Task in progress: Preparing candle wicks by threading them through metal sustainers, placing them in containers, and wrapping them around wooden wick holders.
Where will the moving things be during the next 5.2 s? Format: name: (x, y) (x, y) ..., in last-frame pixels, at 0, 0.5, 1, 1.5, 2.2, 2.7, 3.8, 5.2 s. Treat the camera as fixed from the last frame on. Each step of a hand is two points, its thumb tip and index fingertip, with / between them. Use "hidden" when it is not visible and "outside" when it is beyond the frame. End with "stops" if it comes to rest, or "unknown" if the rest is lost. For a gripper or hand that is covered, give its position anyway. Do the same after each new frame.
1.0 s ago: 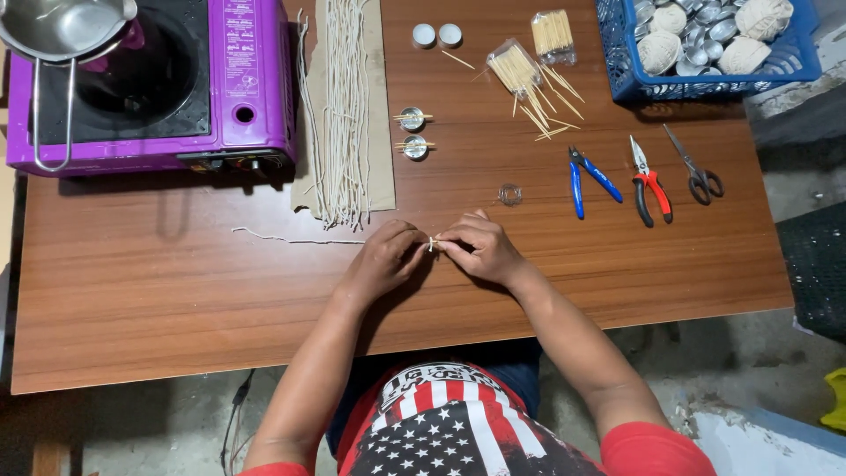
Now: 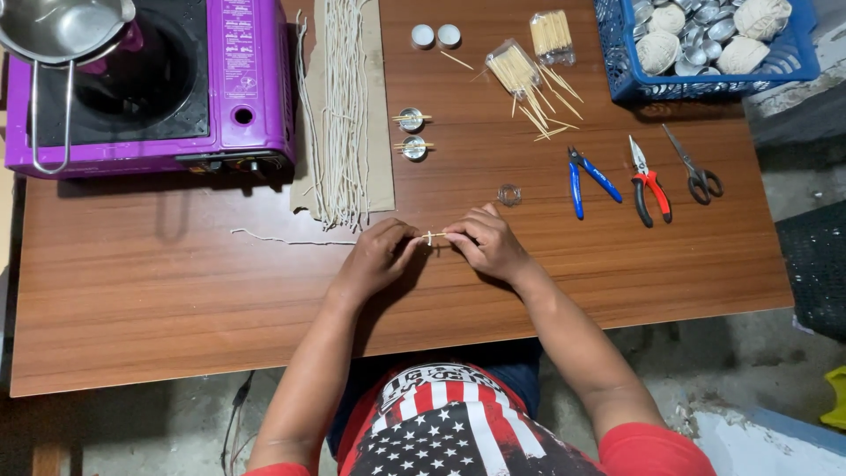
right hand: (445, 235)/(445, 235) (452, 229)/(451, 229) (453, 233)/(453, 232) (451, 233)/(452, 233) (481, 207)/(480, 204) (649, 75)/(649, 69) (639, 57)/(654, 57) (671, 28)/(676, 26)

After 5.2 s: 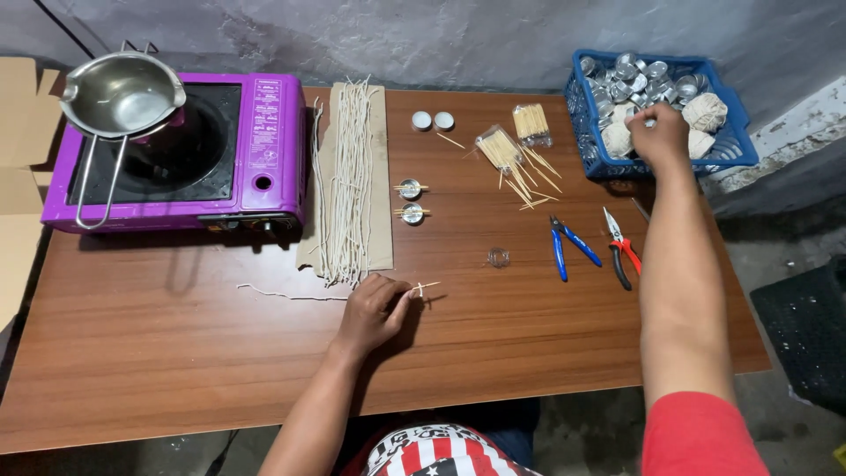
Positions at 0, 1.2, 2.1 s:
empty aluminum tealight cup: (650, 122) (425, 241) (413, 241)
right hand: (630, 123)/(634, 121) (425, 260)/(430, 222) (426, 246)/(425, 229)

